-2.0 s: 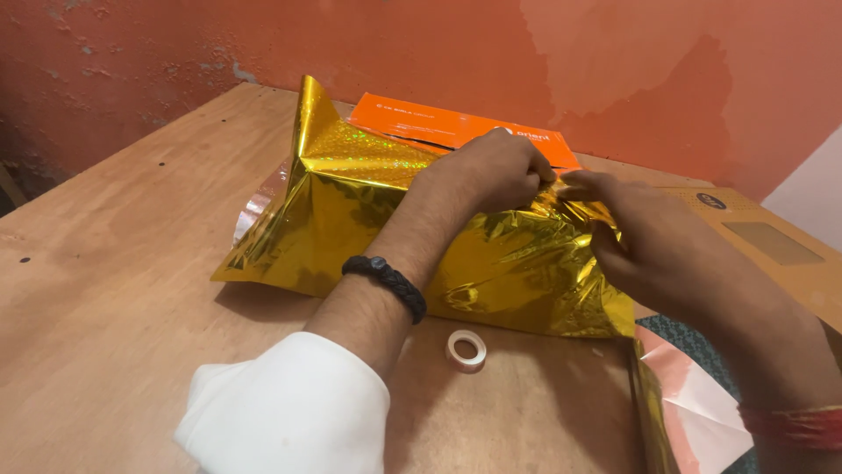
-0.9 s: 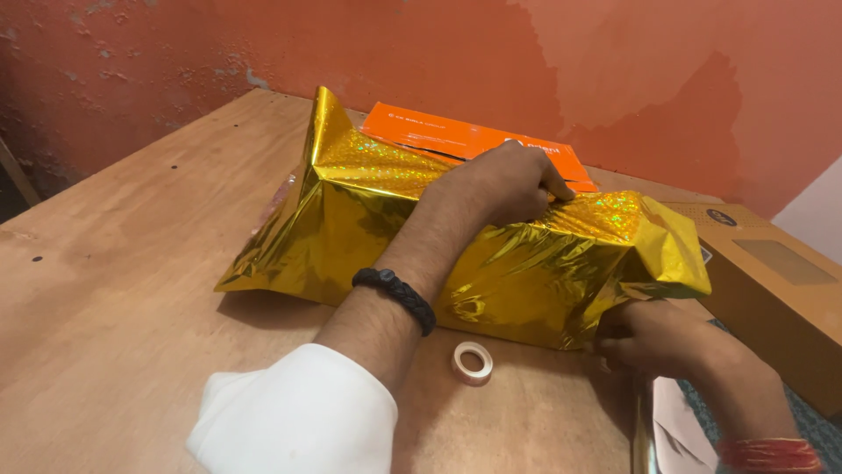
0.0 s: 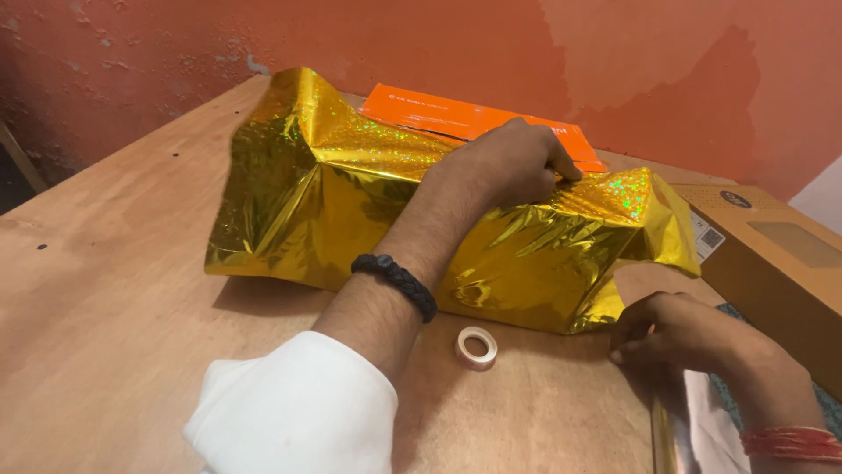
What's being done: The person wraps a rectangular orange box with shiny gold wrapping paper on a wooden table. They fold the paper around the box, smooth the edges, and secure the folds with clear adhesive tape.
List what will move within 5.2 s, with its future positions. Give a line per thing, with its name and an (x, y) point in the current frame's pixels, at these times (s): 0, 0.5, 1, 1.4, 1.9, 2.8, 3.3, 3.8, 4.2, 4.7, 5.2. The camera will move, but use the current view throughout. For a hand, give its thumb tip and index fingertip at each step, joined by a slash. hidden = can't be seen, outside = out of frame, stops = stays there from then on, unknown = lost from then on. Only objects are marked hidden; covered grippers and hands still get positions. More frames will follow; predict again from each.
left hand: (540, 180)/(577, 172) (541, 175)/(576, 171) (536, 177)/(572, 166) (487, 59)/(501, 46) (391, 122)/(374, 116) (375, 126)/(360, 136) (372, 128)/(362, 135) stops
right hand: (613, 360)/(621, 355) (624, 347)/(628, 340) (650, 319)/(657, 308) (700, 294)/(707, 278) (769, 191)/(760, 183) (452, 114)/(468, 39) (423, 137)/(428, 65) (430, 109)/(433, 27) (409, 136)/(405, 68) (429, 168)/(408, 91) (427, 129)/(412, 127)

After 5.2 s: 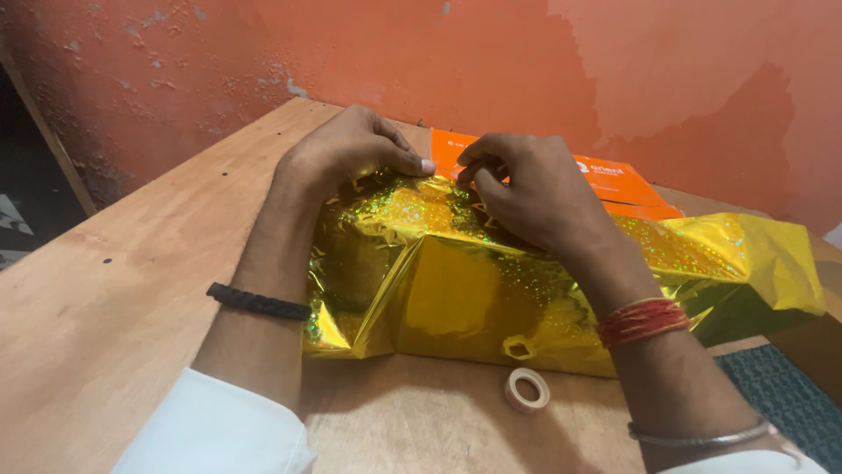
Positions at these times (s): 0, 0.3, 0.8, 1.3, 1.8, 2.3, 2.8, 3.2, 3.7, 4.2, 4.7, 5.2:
right hand: (481, 168)/(464, 165) (473, 181)/(461, 176) (481, 190)/(460, 178) (486, 189)/(465, 180) (466, 188)/(461, 184) (474, 173)/(474, 176) (469, 186)/(466, 152) (487, 176)/(482, 161) (475, 188)/(465, 148) (479, 178)/(476, 160) (587, 250)/(578, 221) (677, 246)/(671, 222)

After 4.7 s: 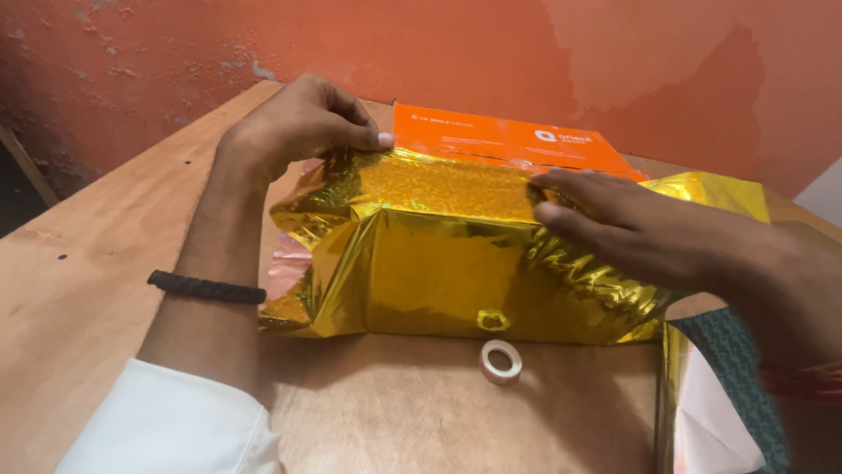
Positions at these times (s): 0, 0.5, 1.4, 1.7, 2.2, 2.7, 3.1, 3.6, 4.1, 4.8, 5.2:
orange and white fan box: (500, 158) (500, 158) (500, 158) (500, 158) (514, 160) (507, 156) (510, 156) (493, 152) (475, 150) (475, 152) (489, 167)
shiny gold wrapping paper: (480, 250) (485, 246) (489, 249) (494, 250) (493, 247) (482, 237) (484, 240) (464, 233) (441, 217) (448, 219) (448, 221)
left hand: (383, 143)/(369, 143) (379, 140)/(364, 139) (443, 199)/(404, 162) (446, 220)/(406, 166) (427, 247)/(433, 156) (415, 227)/(401, 127) (409, 223)/(395, 108) (358, 185)/(336, 91) (374, 144)/(340, 104) (465, 154)/(431, 122) (432, 147)/(419, 114)
right hand: (554, 215)/(548, 187) (645, 207)/(641, 184) (738, 192)/(663, 197) (735, 192)/(660, 195) (743, 196)/(653, 198) (712, 202)/(625, 211) (723, 195)/(627, 205) (671, 200)/(605, 211) (613, 213)/(570, 229) (618, 214)/(586, 212) (627, 213)/(633, 199)

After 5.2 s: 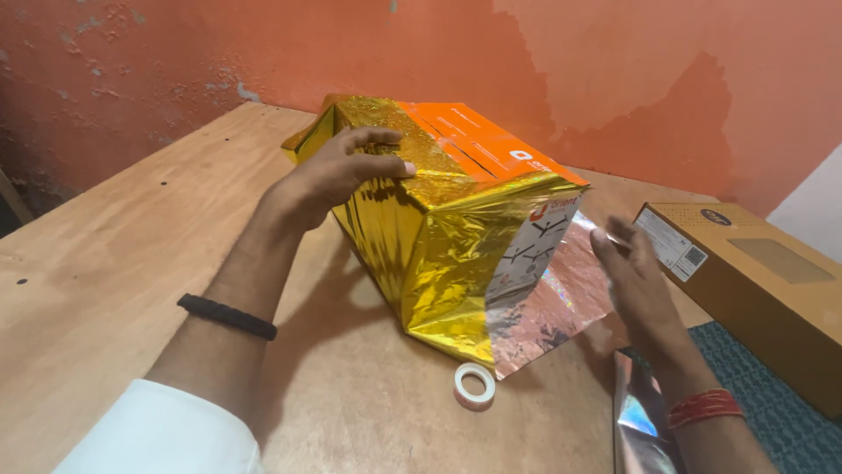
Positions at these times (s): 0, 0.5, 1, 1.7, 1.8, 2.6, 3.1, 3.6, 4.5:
orange and white fan box: (467, 191) (474, 198) (466, 189) (457, 184) (458, 185) (504, 209) (513, 207) (498, 207) (489, 205)
shiny gold wrapping paper: (428, 244) (422, 248) (387, 243) (519, 270) (526, 271) (526, 325) (517, 298) (512, 307) (472, 299)
left hand: (410, 173)/(399, 141) (398, 165)/(377, 171) (406, 162)/(367, 128) (521, 258)/(523, 183) (522, 256)/(523, 182) (511, 227)/(514, 190) (481, 219)/(479, 185) (450, 201)/(458, 174) (483, 228)/(472, 202)
right hand: (601, 236)/(607, 222) (560, 252)/(571, 225) (524, 270)/(527, 237) (614, 306)/(655, 287) (615, 300)/(642, 278) (633, 319)/(590, 293) (625, 308)/(626, 292) (594, 374)/(558, 334) (538, 308)/(540, 282)

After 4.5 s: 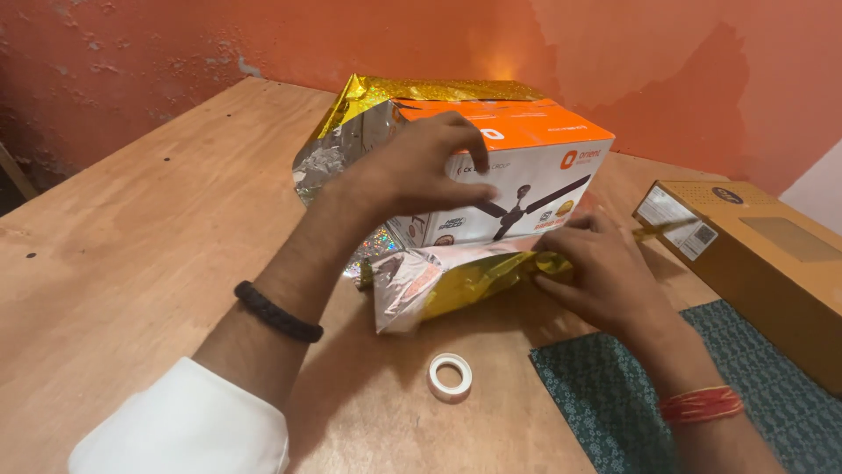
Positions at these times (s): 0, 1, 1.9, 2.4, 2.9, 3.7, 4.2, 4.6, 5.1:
orange and white fan box: (493, 171) (504, 166) (486, 159) (502, 122) stops
shiny gold wrapping paper: (474, 274) (511, 237) (472, 236) (473, 214) (478, 208) (478, 218) (481, 211) (483, 212) (488, 212)
left hand: (486, 200)/(475, 174) (481, 239)/(507, 217) (373, 209)/(375, 176) (331, 126)/(331, 108) (346, 101)/(343, 105) (311, 181)/(330, 158) (309, 135)/(320, 133) (321, 176)/(336, 148) (324, 184)/(343, 135)
right hand: (541, 283)/(543, 257) (614, 266)/(600, 244) (608, 281)/(617, 237) (697, 219)/(718, 203) (702, 197)/(707, 201) (668, 269)/(684, 228) (689, 257)/(686, 243) (688, 260)/(682, 248) (704, 260)/(692, 249)

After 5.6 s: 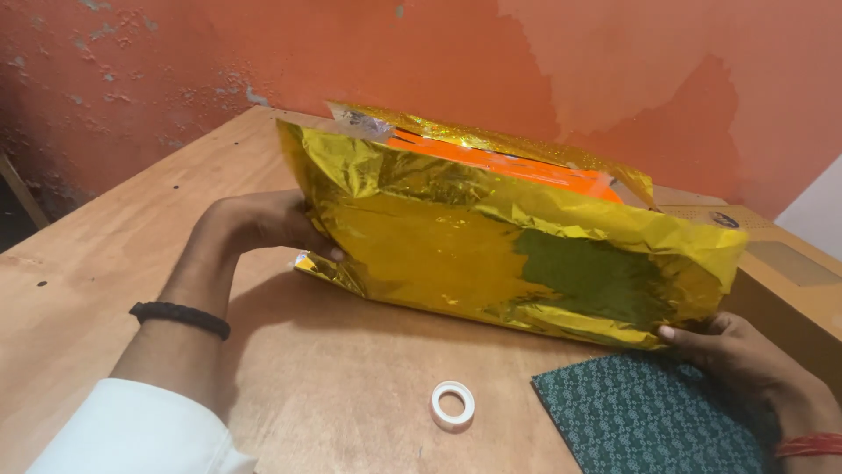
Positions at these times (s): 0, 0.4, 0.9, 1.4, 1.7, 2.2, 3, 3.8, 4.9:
shiny gold wrapping paper: (493, 248) (493, 247) (489, 244) (478, 247) (485, 248) (507, 253) (512, 248) stops
left hand: (336, 257)/(360, 219) (322, 263)/(345, 223) (331, 257)/(351, 220) (337, 259)/(358, 224) (338, 258)/(361, 225) (352, 256)/(375, 231) (350, 235)/(361, 228) (342, 230)/(356, 221) (375, 210)/(381, 206)
right hand: (666, 333)/(657, 326) (664, 330)/(653, 321) (650, 324)/(643, 302) (654, 303)/(635, 291) (666, 302)/(640, 281) (698, 277)/(679, 267) (713, 274)/(703, 270) (694, 300)/(684, 287) (682, 283)/(670, 275)

